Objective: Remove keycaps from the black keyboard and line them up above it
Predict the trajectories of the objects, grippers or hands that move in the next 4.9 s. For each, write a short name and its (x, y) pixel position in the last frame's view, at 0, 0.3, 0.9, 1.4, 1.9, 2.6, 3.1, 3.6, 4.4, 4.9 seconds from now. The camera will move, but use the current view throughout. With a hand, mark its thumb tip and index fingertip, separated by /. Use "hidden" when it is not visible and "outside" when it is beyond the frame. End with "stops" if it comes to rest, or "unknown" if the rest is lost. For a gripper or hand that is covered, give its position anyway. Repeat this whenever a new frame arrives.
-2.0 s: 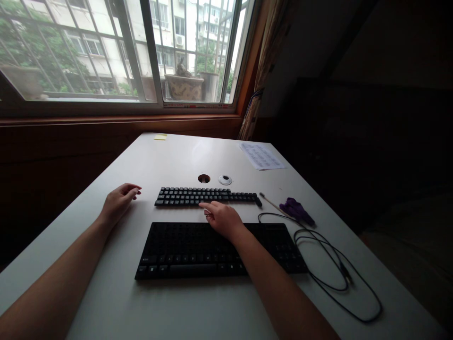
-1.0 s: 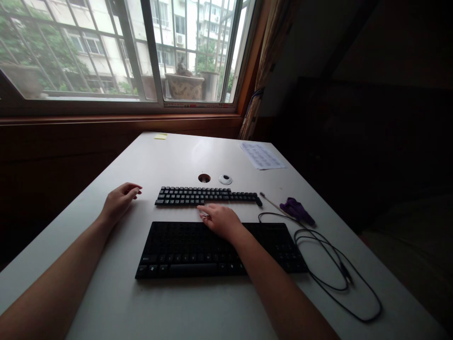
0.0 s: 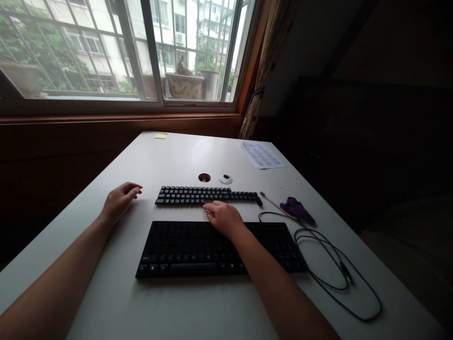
wire keycap puller: (209, 212) (209, 213) (208, 213) (208, 209) (205, 214) (205, 214) (205, 214) (205, 213) (223, 203) (209, 212)

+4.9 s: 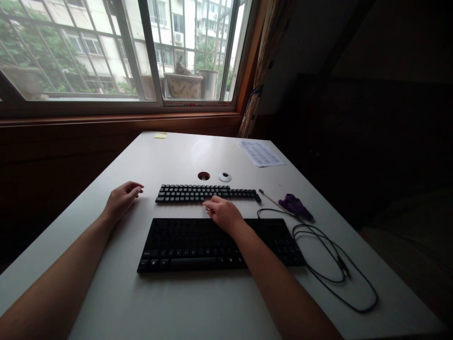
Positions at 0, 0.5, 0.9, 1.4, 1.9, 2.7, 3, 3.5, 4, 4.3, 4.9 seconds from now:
wire keycap puller: (209, 210) (209, 210) (209, 209) (209, 209) (226, 204) (218, 226) (221, 225) (223, 220) (222, 210) (215, 211) (213, 212)
black keycap: hidden hidden hidden hidden hidden hidden hidden (216, 242) (210, 223) (198, 222) (194, 216)
left hand: (141, 188)/(143, 188) (142, 188)/(143, 188) (142, 188)/(143, 188) (142, 189)/(143, 188) (142, 188)/(143, 188) (142, 188)/(143, 188) (142, 189)/(143, 188) (142, 188)/(144, 188) (173, 209)/(177, 206) (194, 228)/(198, 219) (191, 220)/(192, 217)
right hand: (209, 209)/(203, 205) (209, 210)/(203, 206) (209, 210)/(202, 205) (208, 210)/(203, 205) (218, 196)/(215, 209) (204, 224)/(219, 237) (207, 224)/(222, 240) (215, 214)/(224, 231) (217, 199)/(219, 218) (213, 200)/(212, 218) (210, 202)/(209, 217)

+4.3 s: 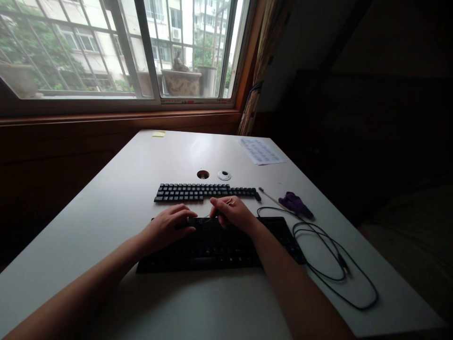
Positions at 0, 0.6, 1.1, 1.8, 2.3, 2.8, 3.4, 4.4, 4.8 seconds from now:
wire keycap puller: (214, 211) (212, 211) (209, 213) (204, 217) (215, 207) stops
black keycap: (197, 222) (193, 216) (192, 215) (193, 216) (207, 205) (207, 206) (206, 202) stops
left hand: (193, 227)/(197, 218) (190, 220)/(191, 217) stops
right hand: (212, 200)/(211, 217) (209, 202)/(208, 216) (203, 211)/(205, 214) (199, 220)/(194, 213) (211, 208)/(210, 205) (212, 207)/(210, 203) (211, 207)/(208, 203) (210, 206)/(206, 197) (210, 206)/(206, 198)

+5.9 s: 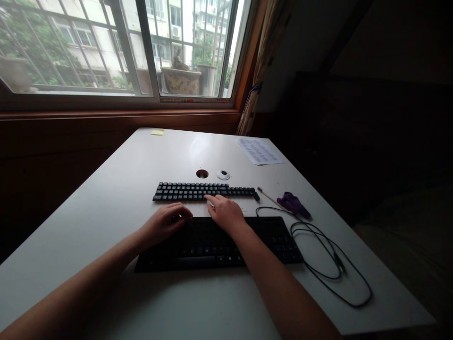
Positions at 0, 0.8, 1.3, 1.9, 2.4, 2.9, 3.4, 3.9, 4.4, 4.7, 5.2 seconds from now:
wire keycap puller: (212, 205) (231, 213) (238, 228) (239, 225) (231, 229) (223, 231) (223, 231) (221, 229) (223, 227) (225, 226) (237, 232)
black keycap: hidden hidden hidden (226, 248) (214, 237) (207, 240) (205, 239) (205, 235) (203, 232) stops
left hand: (187, 218)/(191, 219) (189, 220)/(192, 221) (188, 222)/(194, 222) (189, 222)/(194, 223) (192, 230)/(201, 227) (201, 248)/(212, 246) (200, 248)/(210, 243) (197, 243)/(210, 237) (197, 240)/(206, 236) (197, 237)/(204, 231) (198, 238)/(202, 226)
right hand: (210, 205)/(206, 195) (236, 194)/(232, 213) (237, 215)/(236, 231) (234, 215)/(234, 231) (230, 216)/(228, 229) (222, 218)/(220, 230) (222, 217)/(219, 229) (223, 216)/(219, 226) (226, 214)/(221, 224) (230, 214)/(224, 224) (230, 225)/(225, 229)

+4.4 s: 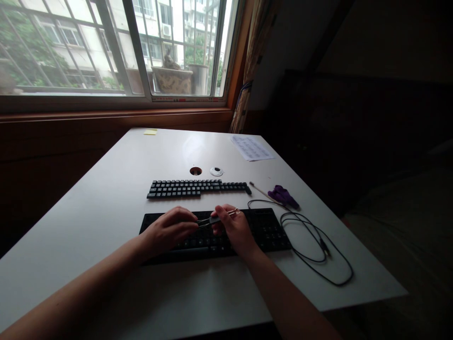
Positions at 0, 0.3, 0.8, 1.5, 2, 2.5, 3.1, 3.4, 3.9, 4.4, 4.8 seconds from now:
wire keycap puller: (215, 219) (217, 218) (228, 223) (210, 233) (218, 209) (213, 201) (213, 201) stops
black keycap: (196, 225) (194, 224) (193, 225) (194, 228) (208, 204) (207, 200) (207, 199) (205, 197) stops
left hand: (191, 233)/(199, 228) (190, 230)/(197, 223) (191, 231)/(195, 219) (191, 236)/(195, 220) (189, 220)/(191, 220) (190, 223)/(194, 224) stops
right hand: (217, 207)/(213, 217) (222, 206)/(216, 217) (222, 217)/(217, 221) (200, 234)/(197, 226) (212, 209)/(211, 204) (209, 201)/(210, 199) (212, 202)/(208, 198) (211, 202)/(206, 197) (209, 202)/(204, 194) stops

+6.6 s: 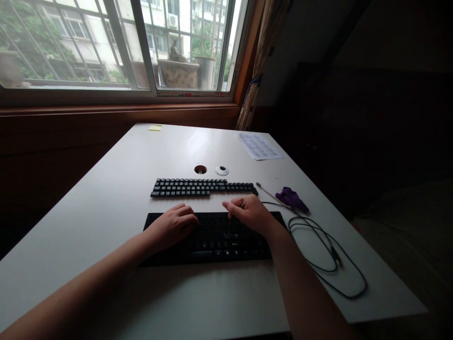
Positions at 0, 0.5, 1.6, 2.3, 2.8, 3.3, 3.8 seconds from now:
wire keycap puller: (234, 209) (223, 227) (235, 209) (217, 214) (215, 217) stops
black keycap: hidden hidden (225, 230) (205, 229) (200, 231) (194, 227) (192, 223)
right hand: (224, 204)/(233, 220) (211, 230)/(231, 232) (224, 202)/(230, 216) (212, 203)/(213, 217) (212, 203)/(213, 217) (211, 204)/(213, 213) (209, 208)/(212, 215)

